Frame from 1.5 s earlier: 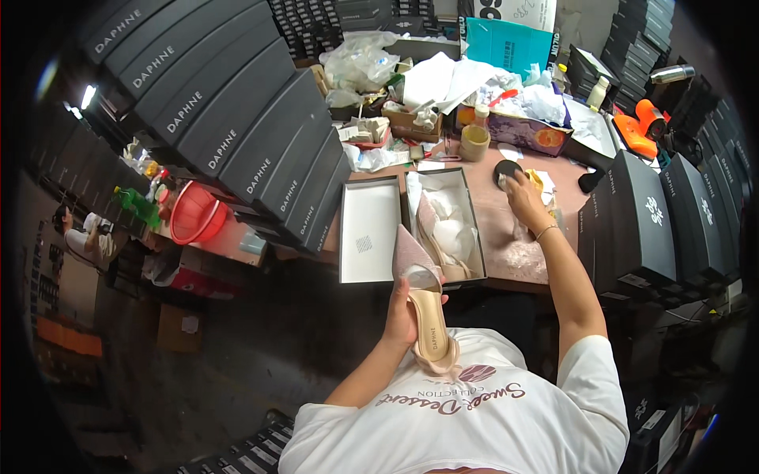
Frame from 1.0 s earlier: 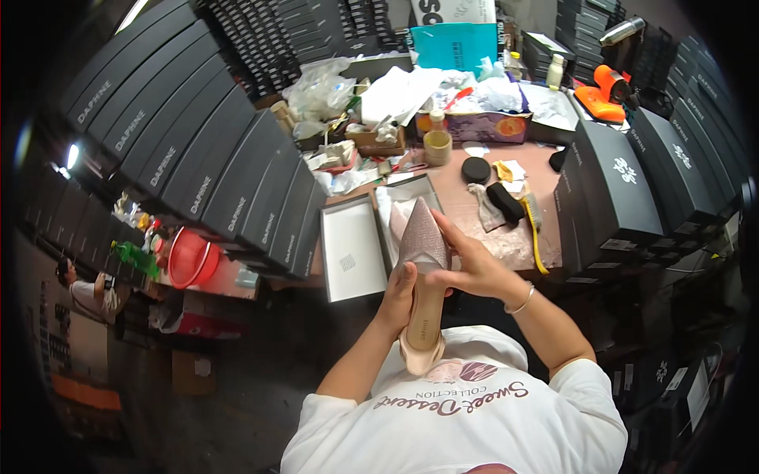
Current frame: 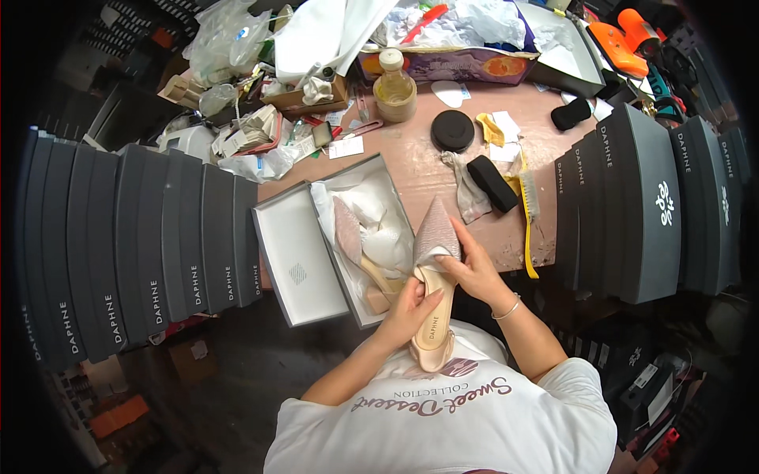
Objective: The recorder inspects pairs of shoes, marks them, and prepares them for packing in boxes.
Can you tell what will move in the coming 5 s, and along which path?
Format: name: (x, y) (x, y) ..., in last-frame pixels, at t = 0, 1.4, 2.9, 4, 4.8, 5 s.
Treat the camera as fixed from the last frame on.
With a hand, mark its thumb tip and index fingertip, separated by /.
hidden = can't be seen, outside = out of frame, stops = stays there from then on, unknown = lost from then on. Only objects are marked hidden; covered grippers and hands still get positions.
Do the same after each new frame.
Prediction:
pink pointed-toe heeled shoe: (435, 282) (438, 210) stops
pink pointed-toe heeled shoe: (359, 252) (359, 286) (359, 317) (352, 315) (366, 311) (360, 313)
white shoe toe insert: hidden (351, 250) (362, 289) (352, 262) (343, 279) (348, 276)
left hand: (436, 290)/(434, 272) (351, 281)/(347, 258) (342, 305)/(348, 285) (358, 313)/(353, 294) (348, 302)/(350, 283) (350, 304)/(355, 288)
right hand: (444, 255)/(452, 213) (393, 264)/(385, 246) (378, 288)/(370, 269) (360, 270)/(323, 231) (346, 298)/(357, 281) (347, 292)/(341, 250)

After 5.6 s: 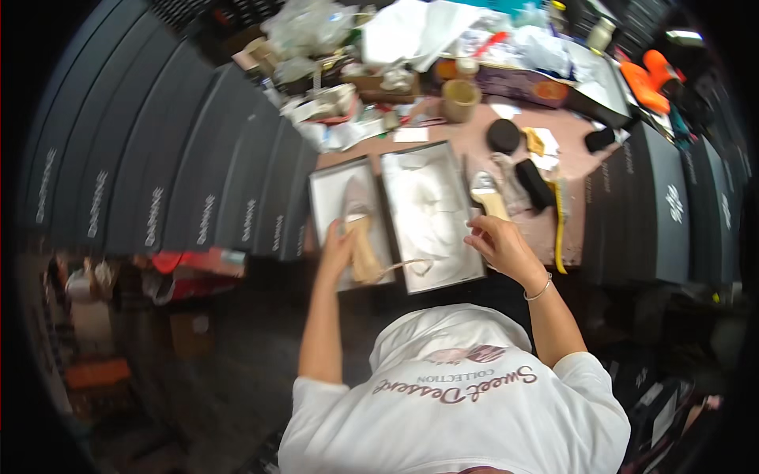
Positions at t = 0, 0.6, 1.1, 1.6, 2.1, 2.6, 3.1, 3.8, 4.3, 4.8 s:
pink pointed-toe heeled shoe: (486, 193) (482, 195) (498, 225) (481, 218) (501, 195) stops
pink pointed-toe heeled shoe: (362, 235) (342, 230) (400, 257) (412, 258) (428, 271) (429, 257) (450, 271) (433, 277) (428, 257) (423, 266)
small yellow and white wiping cloth: (534, 141) (534, 141) (534, 141) (534, 141) (534, 141) (528, 135) (472, 182) (479, 173) (470, 62) (547, 80)
clear plastic bottle with white cap: (466, 75) (466, 75) (466, 75) (466, 75) (466, 75) (466, 75) (466, 75) (466, 75) (462, 83) (495, 80)
left hand: (358, 237)/(343, 223) (350, 249)/(341, 232) (415, 289)/(424, 279) (416, 274)/(430, 276) (403, 248)/(440, 261) (398, 233)/(445, 237) (421, 242)/(458, 254) (408, 230)/(446, 227) (404, 217)/(439, 216) (393, 228)/(432, 223)
right hand: (469, 242)/(471, 220) (484, 213)/(491, 211) (503, 268)/(483, 250) (492, 248)/(480, 237) (430, 276)/(426, 235) (529, 138)/(534, 130) (478, 176)/(470, 173) (491, 162)/(476, 160) (467, 74)/(465, 57) (537, 81)/(540, 73)

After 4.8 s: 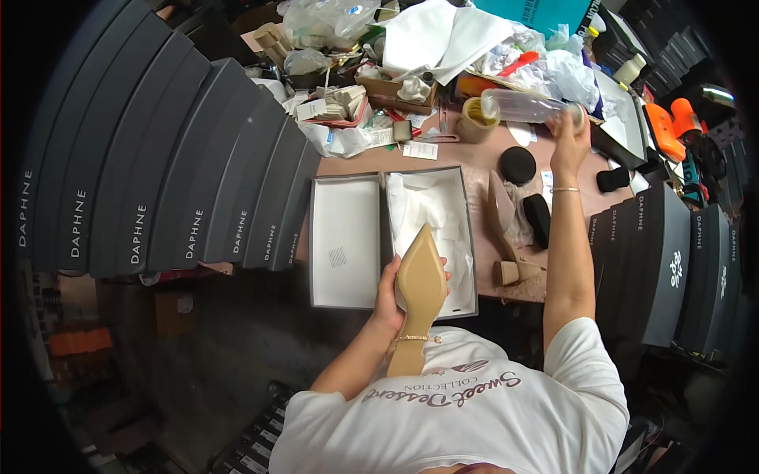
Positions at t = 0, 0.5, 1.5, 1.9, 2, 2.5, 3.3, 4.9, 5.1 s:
pink pointed-toe heeled shoe: (419, 296) (416, 301) (407, 310) (405, 321) (395, 307) (390, 314) stops
small yellow and white wiping cloth: (575, 116) (557, 166) (411, 322) (402, 260) (389, 318) (412, 325) hidden hidden (410, 332)
clear plastic bottle with white cap: (522, 107) (538, 123) (495, 101) stops
left hand: (394, 255)/(433, 252) (394, 258)/(433, 253) (393, 284)/(422, 278) (379, 285)/(407, 278) (379, 286)/(407, 278) (374, 285)/(408, 282) (370, 288)/(405, 281) (374, 285)/(410, 280) (377, 284)/(414, 281)
right hand: (565, 115)/(569, 108) (570, 157)/(564, 152) (419, 318)/(421, 312) (403, 307)/(405, 300) (397, 313)/(399, 305) (422, 330)/(422, 324) (399, 310)/(402, 304) (409, 330)/(410, 322) (421, 330)/(422, 324)

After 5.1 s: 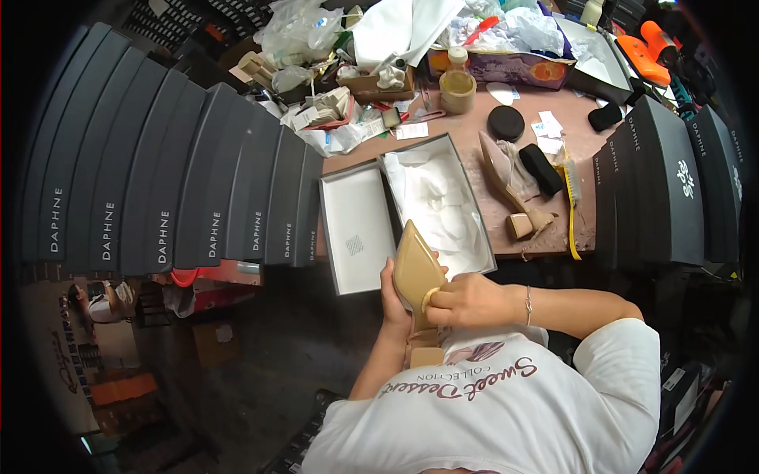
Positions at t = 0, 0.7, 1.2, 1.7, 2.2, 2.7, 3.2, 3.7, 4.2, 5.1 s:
pink pointed-toe heeled shoe: (508, 187) (508, 187) (508, 187) (508, 187) (510, 183) (431, 256) (426, 287) (424, 285) (424, 285) (413, 298)
pink pointed-toe heeled shoe: (417, 288) (424, 293) (427, 290) (423, 287) (358, 182) (360, 200) stops
small yellow and white wiping cloth: (431, 297) (427, 262) (424, 237) (436, 247) (449, 258) (460, 268) hidden hidden hidden hidden
left hand: (390, 256)/(426, 248) (384, 263)/(423, 253) (388, 258)/(426, 250) (393, 253)/(429, 243) (392, 197)/(364, 166) (395, 212)/(440, 204) (398, 254)/(429, 243) (389, 258)/(420, 246) (397, 251)/(431, 244) (379, 256)/(405, 246)
right hand: (440, 293)/(440, 286) (420, 307)/(421, 300) (438, 280)/(441, 275) (431, 228)/(433, 222) (518, 204)/(527, 200) (463, 275)/(458, 260) (427, 279)/(429, 273) (413, 290)/(392, 274) (429, 287)/(414, 275) (404, 280)/(398, 266)

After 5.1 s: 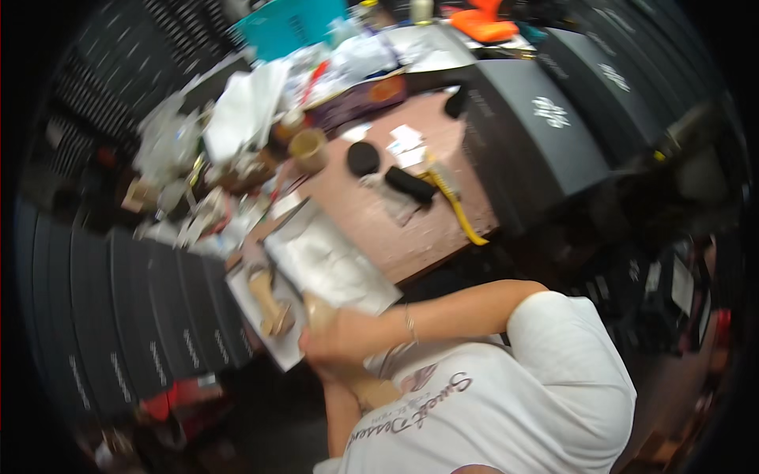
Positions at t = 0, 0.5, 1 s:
left hand: (299, 331)/(317, 313) (309, 325)/(336, 303) (313, 322)/(343, 303)
right hand: (324, 345)/(314, 335) (340, 361)/(326, 357) (366, 354)/(346, 350)

